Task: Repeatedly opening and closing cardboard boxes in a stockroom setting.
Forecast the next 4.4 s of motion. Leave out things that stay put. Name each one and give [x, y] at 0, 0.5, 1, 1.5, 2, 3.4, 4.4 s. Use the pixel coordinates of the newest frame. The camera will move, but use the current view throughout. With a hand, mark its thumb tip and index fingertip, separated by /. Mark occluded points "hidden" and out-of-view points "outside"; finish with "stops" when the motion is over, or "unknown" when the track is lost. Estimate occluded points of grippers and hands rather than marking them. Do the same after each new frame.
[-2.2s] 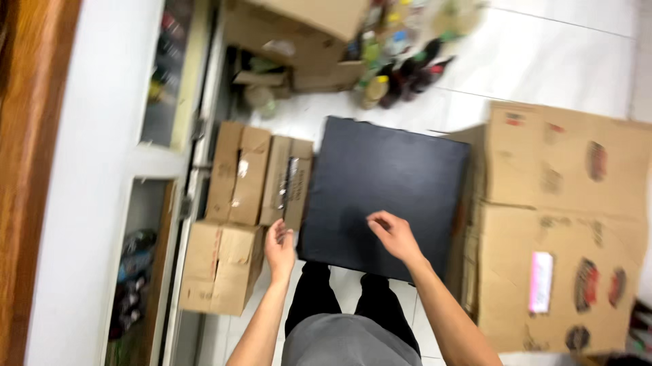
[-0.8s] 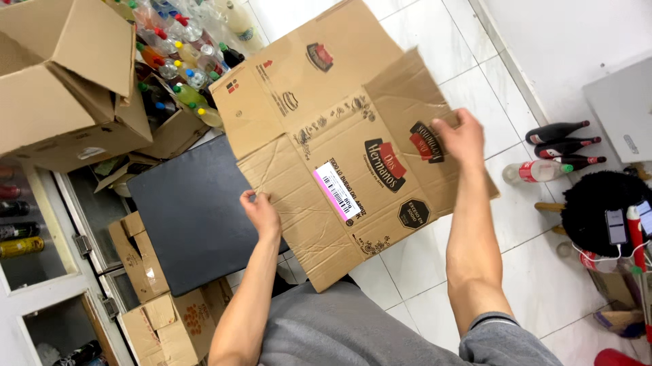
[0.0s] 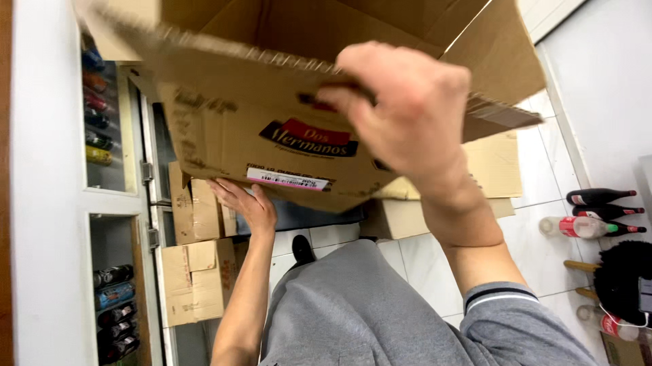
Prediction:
brown Dos Hermanos cardboard box: [316, 102] [233, 119] [249, 118] [268, 122] [293, 113] [267, 108] [258, 125]
left hand: [256, 187]/[219, 179] [271, 211]/[237, 195] [211, 209]/[203, 173] [215, 157]/[220, 104] [260, 130]/[239, 46] [161, 96]/[128, 69] [158, 163]/[162, 141]
right hand: [313, 80]/[340, 72] [230, 176]/[233, 172] [265, 188]/[266, 172] [315, 156]/[319, 124] [447, 136]/[501, 113] [311, 53]/outside [253, 160]/[248, 118]

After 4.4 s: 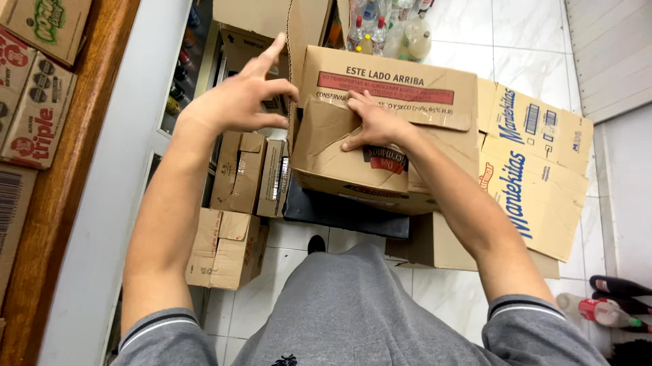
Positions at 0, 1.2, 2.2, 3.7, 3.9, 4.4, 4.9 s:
brown Dos Hermanos cardboard box: [385, 122] [390, 134] [391, 119] [374, 145] [375, 142] [360, 136] [352, 138]
left hand: [288, 129]/[297, 110] [338, 144]/[348, 102] [294, 133]/[298, 120] [314, 156]/[298, 150] [316, 156]/[334, 110] [318, 149]/[331, 93] [284, 127]/[275, 101]
right hand: [345, 152]/[348, 113] [365, 142]/[370, 118] [479, 156]/[450, 152] [488, 188]/[492, 175] [477, 188]/[480, 174] [383, 194]/[388, 177] [390, 109]/[391, 66]

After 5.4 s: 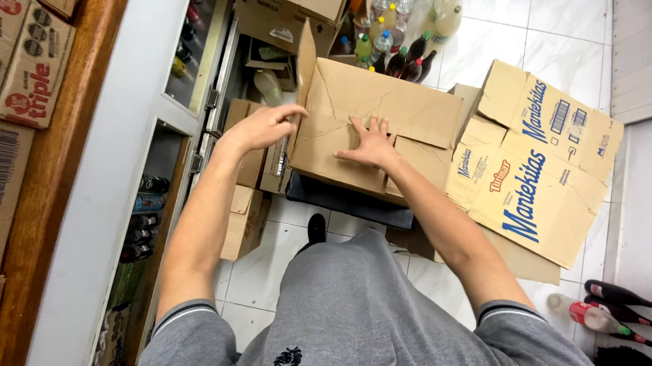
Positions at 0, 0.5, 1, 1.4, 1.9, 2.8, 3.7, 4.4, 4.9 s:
brown Dos Hermanos cardboard box: [372, 127] [366, 129] [381, 137] [379, 138] [382, 136] [374, 137] [228, 113] [243, 128] [245, 127]
left hand: [292, 121]/[310, 111] [301, 139]/[304, 123] [326, 134]/[328, 121] [351, 156]/[351, 143] [367, 139]/[367, 128] [321, 141]/[297, 128] [228, 169]/[213, 179] [243, 172]/[228, 185] [246, 175]/[225, 184]
right hand: [331, 156]/[348, 117] [339, 173]/[340, 151] [344, 190]/[347, 172] [340, 192]/[345, 172] [346, 166]/[354, 139] [420, 152]/[444, 146] [258, 74]/[258, 63] [277, 104]/[275, 88] [278, 105]/[278, 84]

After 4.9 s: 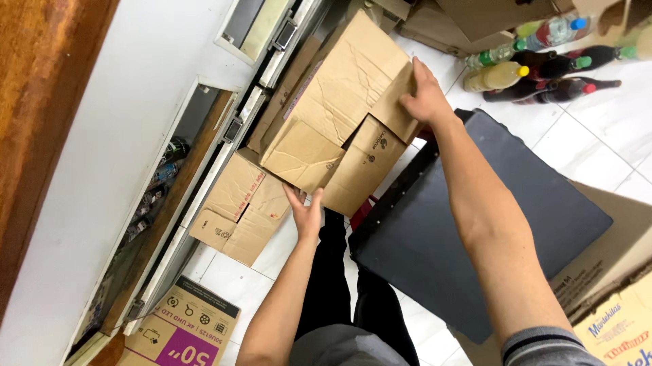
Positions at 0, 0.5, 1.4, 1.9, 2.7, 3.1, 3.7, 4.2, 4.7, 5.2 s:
brown Dos Hermanos cardboard box: [344, 117] [360, 133] stops
yellow Mantekitas cardboard box: [619, 325] [619, 325] outside [651, 312] outside outside [568, 300] [548, 312] [577, 328] [578, 309]
left hand: [320, 191]/[284, 181] [426, 229]/[400, 195] [595, 335]/[588, 315] [504, 317]/[494, 295] outside outside [542, 347]/outside [544, 350]/[591, 303] outside [576, 353]/[584, 336]
right hand: [404, 98]/[417, 58] [562, 263]/[567, 249] outside outside outside outside outside outside [496, 354]/[538, 286] [511, 355]/[518, 342]

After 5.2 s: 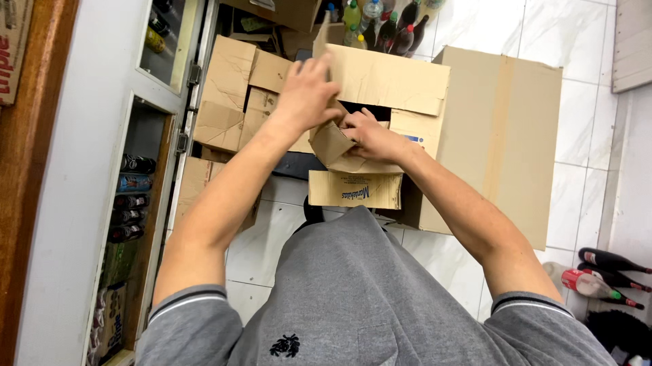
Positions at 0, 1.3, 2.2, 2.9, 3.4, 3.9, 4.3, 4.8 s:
yellow Mantekitas cardboard box: [377, 114] [389, 73] [364, 98] [356, 93] [365, 86] [367, 84] [350, 84] [356, 82]
left hand: [342, 112]/[333, 97] [249, 84]/[279, 77] [306, 154]/[255, 103] [316, 141]/[305, 118] [331, 108]/[332, 68] [331, 90]/[318, 40] [246, 89]/[205, 98] [264, 102]/[267, 81]
right hand: [346, 154]/[341, 141] [519, 117]/[480, 88] [409, 170]/[430, 129] [374, 124]/[386, 113] [475, 140]/[480, 95] [400, 125]/[403, 104] [417, 39]/[434, 16] [371, 75]/[379, 66]

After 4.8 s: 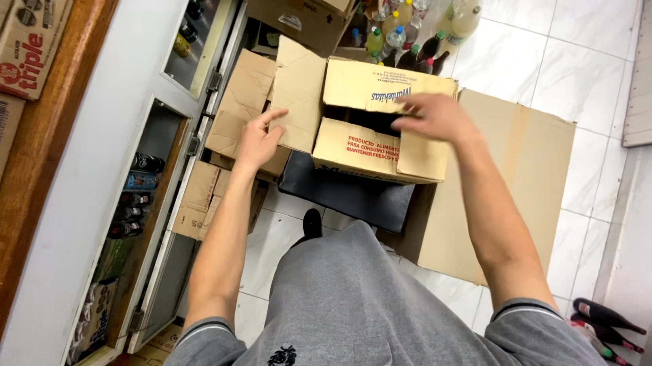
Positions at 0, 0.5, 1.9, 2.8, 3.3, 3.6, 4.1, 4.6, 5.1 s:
brown Dos Hermanos cardboard box: [244, 107] [244, 107] [244, 107] [244, 107] [244, 107] [244, 107] [244, 107] [244, 105] [207, 58]
yellow Mantekitas cardboard box: [375, 120] [382, 125] [395, 134] [187, 200] [180, 210] stops
left hand: [283, 128]/[288, 108] [298, 139]/[314, 118] [343, 105]/[328, 90] [174, 259]/[165, 256] [169, 250]/[161, 255] [180, 248]/[166, 256] [271, 179]/[258, 180] [259, 146]/[243, 170] [228, 118]/[209, 140]
right hand: [391, 115]/[398, 106] [343, 160]/[348, 120] [383, 156]/[393, 133] [245, 164]/[235, 140] [218, 172]/[212, 159] [218, 172]/[212, 156] [284, 115]/[287, 104] [272, 86]/[286, 70] [256, 38]/[260, 14]

